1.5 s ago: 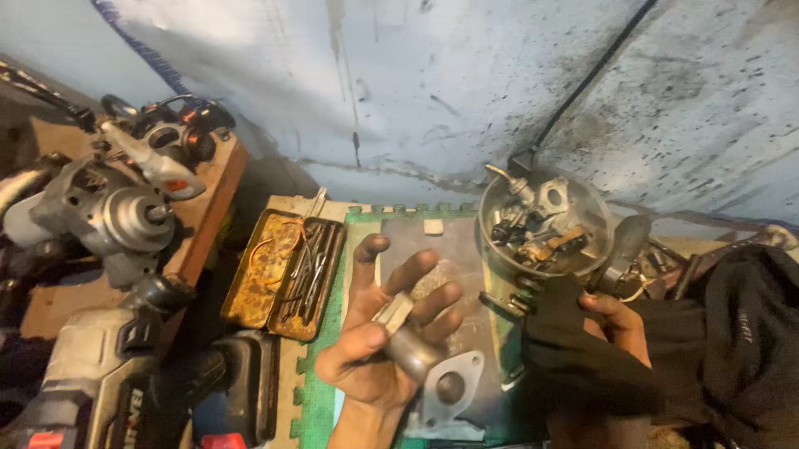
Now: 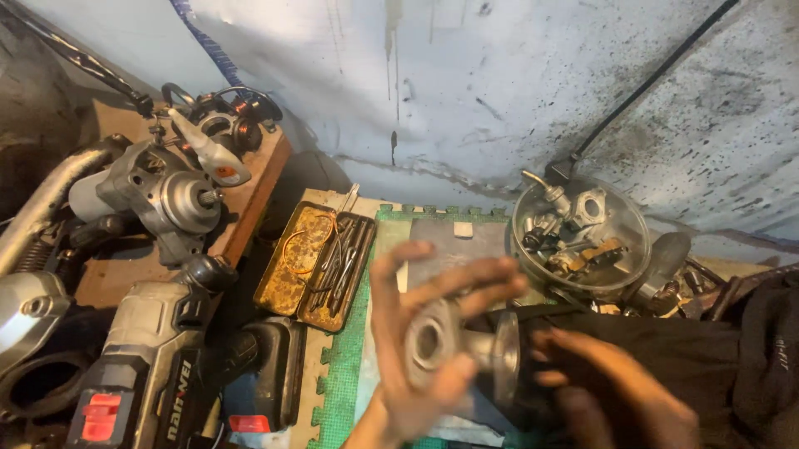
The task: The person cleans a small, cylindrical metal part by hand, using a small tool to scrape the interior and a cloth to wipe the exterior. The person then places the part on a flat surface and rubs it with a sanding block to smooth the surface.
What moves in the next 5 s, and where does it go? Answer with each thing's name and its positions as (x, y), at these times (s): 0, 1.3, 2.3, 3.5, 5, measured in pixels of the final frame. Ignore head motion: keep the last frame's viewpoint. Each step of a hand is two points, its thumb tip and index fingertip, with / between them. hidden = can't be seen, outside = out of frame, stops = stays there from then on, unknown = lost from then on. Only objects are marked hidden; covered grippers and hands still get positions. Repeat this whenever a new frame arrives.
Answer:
flanged metal intake pipe: (464, 350) (497, 361) (507, 375) (414, 350) (441, 369)
black cloth: (662, 362) (708, 376) (708, 376) (713, 367) outside
left hand: (460, 345)/(423, 233) (506, 350)/(507, 266) (519, 368)/(520, 274) (461, 365)/(423, 269) (460, 355)/(469, 324)
right hand: (551, 389)/(550, 340) (509, 359)/(523, 341) (518, 362)/(522, 330) (560, 376)/(545, 315) (587, 444)/(574, 383)

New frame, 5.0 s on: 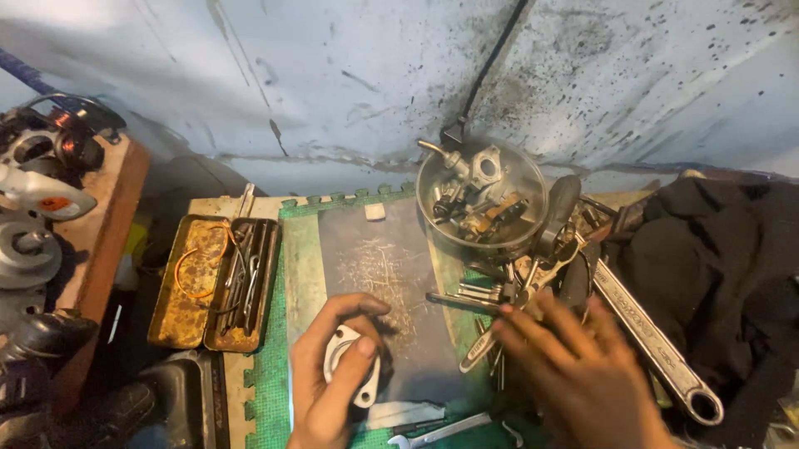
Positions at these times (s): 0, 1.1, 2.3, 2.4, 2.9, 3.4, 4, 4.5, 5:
flanged metal intake pipe: (352, 364) (346, 361) (356, 380) (362, 379) (381, 382) (388, 387) (372, 369) (388, 347) (389, 348)
gray sandpaper sheet: (385, 287) (385, 287) (373, 284) (369, 279) stops
silver-handled wrench: (506, 318) (524, 311) (588, 331) stops
black-handled hand tool: (464, 302) (464, 302) (464, 302) (464, 302) (485, 312) (598, 228) (649, 239) (595, 175) (595, 175)
left hand: (369, 345)/(378, 308) (373, 336)/(359, 305) (384, 359)/(376, 327) (390, 359)/(382, 329) (413, 368)/(400, 341) (419, 373)/(405, 345) (406, 355)/(394, 329) (415, 337)/(407, 306) (418, 341)/(407, 307)
right hand: (516, 390)/(496, 337) (484, 415)/(486, 376) (429, 418)/(417, 382) (433, 421)/(430, 378) (494, 370)/(478, 325) (621, 262)/(622, 224) (687, 267)/(719, 239) (503, 331)/(479, 295) (497, 343)/(493, 327)

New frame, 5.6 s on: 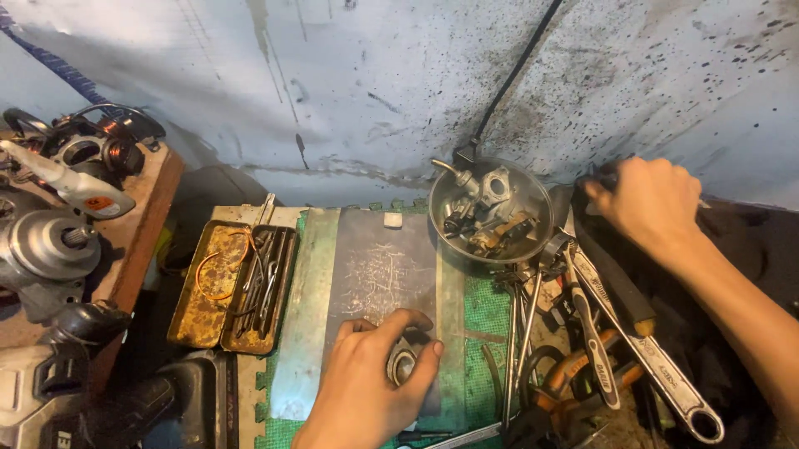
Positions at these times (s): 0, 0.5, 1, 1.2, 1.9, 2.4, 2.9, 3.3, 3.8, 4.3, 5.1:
flanged metal intake pipe: (403, 362) (399, 358) (398, 360) (398, 355) (414, 364) (409, 364) (401, 353) (412, 352) (402, 355) (398, 364) (380, 385)
thin dark scraper blade: (481, 335) (481, 335) (481, 335) (481, 335) hidden hidden hidden hidden (465, 329) (413, 350) (386, 341)
black-handled hand tool: (602, 181) (632, 192) (583, 325) (593, 338) stops
left hand: (434, 352)/(428, 322) (432, 351)/(426, 321) (430, 349)/(424, 322) (430, 349)/(425, 320) (445, 353)/(438, 329) (440, 354)/(433, 326) (433, 351)/(427, 328) (454, 392)/(425, 287) (452, 376)/(432, 294) (442, 351)/(439, 340) (411, 351)/(409, 361)
right hand: (587, 186)/(616, 180) (655, 181)/(688, 201) (628, 345)/(635, 323) (650, 354)/(663, 327) (509, 354)/(503, 342) (498, 348)/(500, 342) (504, 353)/(498, 332) (504, 343)/(501, 324) (493, 337)/(502, 318) (511, 322)/(504, 306) (464, 319)/(455, 325)

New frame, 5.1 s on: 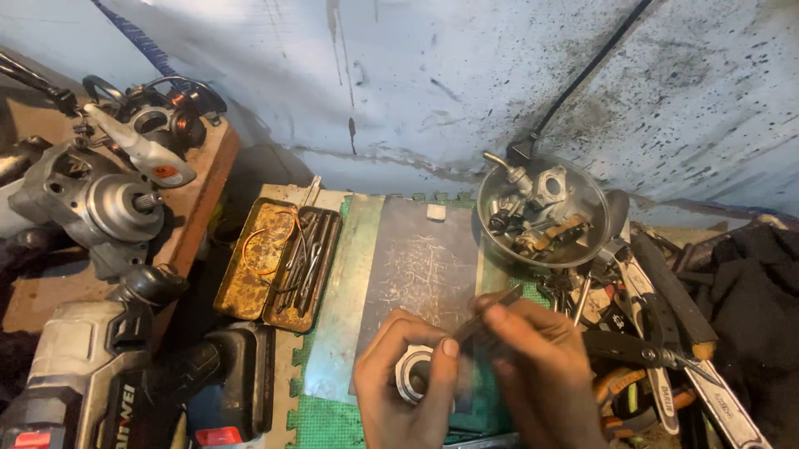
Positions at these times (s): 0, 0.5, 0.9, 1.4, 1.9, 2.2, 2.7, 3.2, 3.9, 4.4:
flanged metal intake pipe: (417, 373) (419, 355) (438, 349) (444, 340) (450, 340) (442, 343) (453, 343) (448, 355) (447, 345) (446, 354)
thin dark scraper blade: (487, 314) (476, 342) (495, 344) (477, 338) (480, 335) (477, 331) (484, 342) (487, 345) (474, 337) (475, 339)
left hand: (450, 343)/(447, 352) (454, 348)/(441, 342) (462, 357)/(438, 283) (472, 339)/(442, 271) (477, 344)/(446, 268) (467, 344)/(439, 267) (470, 350)/(443, 282) (468, 361)/(453, 280) (469, 346)/(445, 288) (479, 344)/(449, 284)
right hand: (500, 319)/(489, 324) (477, 364)/(472, 330) (508, 357)/(512, 336) (494, 349)/(496, 322) (487, 349)/(496, 327) (502, 341)/(499, 334) (494, 358)/(496, 334) (503, 348)/(503, 347) (485, 351)/(490, 319) (481, 356)/(489, 332)

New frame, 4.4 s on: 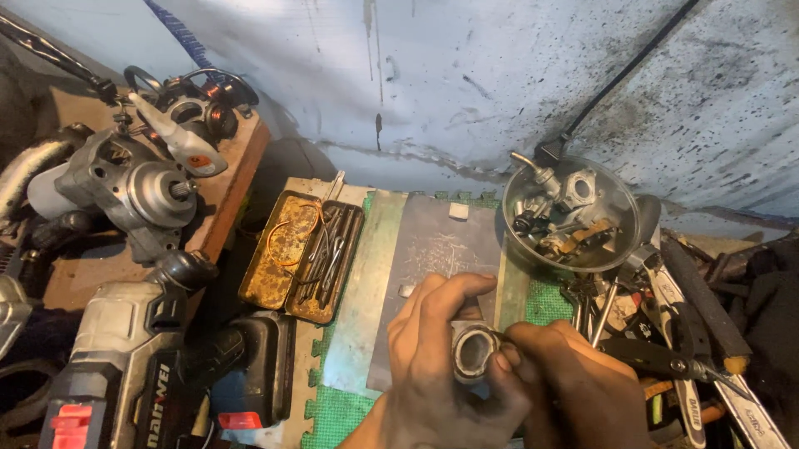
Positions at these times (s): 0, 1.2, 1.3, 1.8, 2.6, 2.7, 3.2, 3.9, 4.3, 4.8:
flanged metal intake pipe: (474, 352) (477, 369) (476, 370) (475, 369) (465, 352) (469, 358) (479, 376) (476, 376) (474, 367) (457, 381)
thin dark scraper blade: (503, 338) hidden hidden (506, 351) (512, 356) (501, 353) hidden hidden hidden (493, 374)
left hand: (507, 344)/(479, 282) (503, 366)/(471, 322) (505, 370)/(473, 327) (514, 368)/(484, 323) (492, 357)/(476, 308) (488, 356)/(481, 320) (498, 371)/(478, 339) (496, 380)/(457, 320) (501, 375)/(468, 332) (473, 375)/(440, 310)
right hand: (504, 357)/(513, 333) (514, 377)/(516, 354) (515, 377)/(513, 355) (523, 359)/(519, 366) (527, 375)/(525, 354) (512, 369)/(511, 351) (499, 390)/(519, 366) (522, 411)/(519, 359) (507, 380)/(514, 358) (499, 395)/(497, 367)

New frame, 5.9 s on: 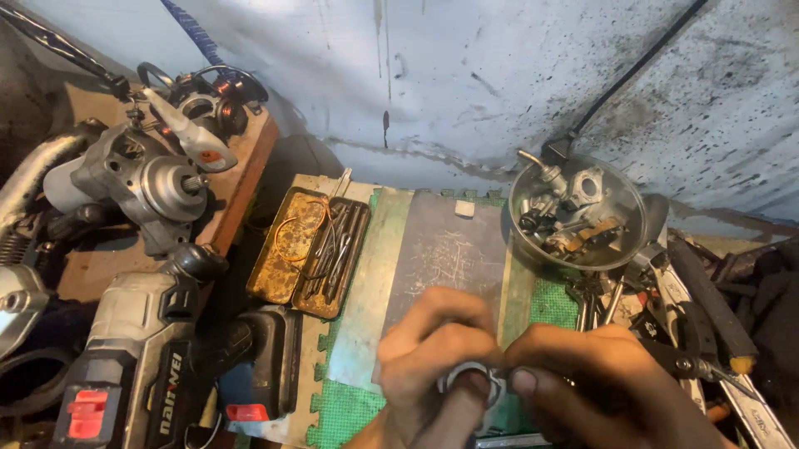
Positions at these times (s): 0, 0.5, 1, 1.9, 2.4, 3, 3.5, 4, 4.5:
flanged metal intake pipe: (472, 385) (465, 360) (475, 364) (506, 337) (543, 306) (573, 303) (553, 329) (541, 333) (519, 318)
thin dark scraper blade: (502, 370) (543, 342) (523, 345) hidden hidden hidden hidden hidden hidden
thin metal gasket ring: hidden hidden hidden (502, 336) (526, 339) (449, 326) (465, 329) (427, 283) hidden
left hand: (486, 374)/(495, 356) (446, 333)/(473, 340) (465, 351)/(463, 347) (507, 323)/(504, 316) (528, 361)/(526, 344) (449, 315)/(457, 303) (480, 317)/(487, 307) (421, 309)/(422, 299) (430, 308)/(443, 275)
right hand: (525, 386)/(523, 377) (562, 350)/(557, 344) (534, 353)/(518, 353) (488, 383)/(506, 294) (540, 328)/(553, 280) (532, 324)/(563, 269) (523, 346)/(546, 289) (499, 360)/(526, 294) (499, 355)/(515, 302)

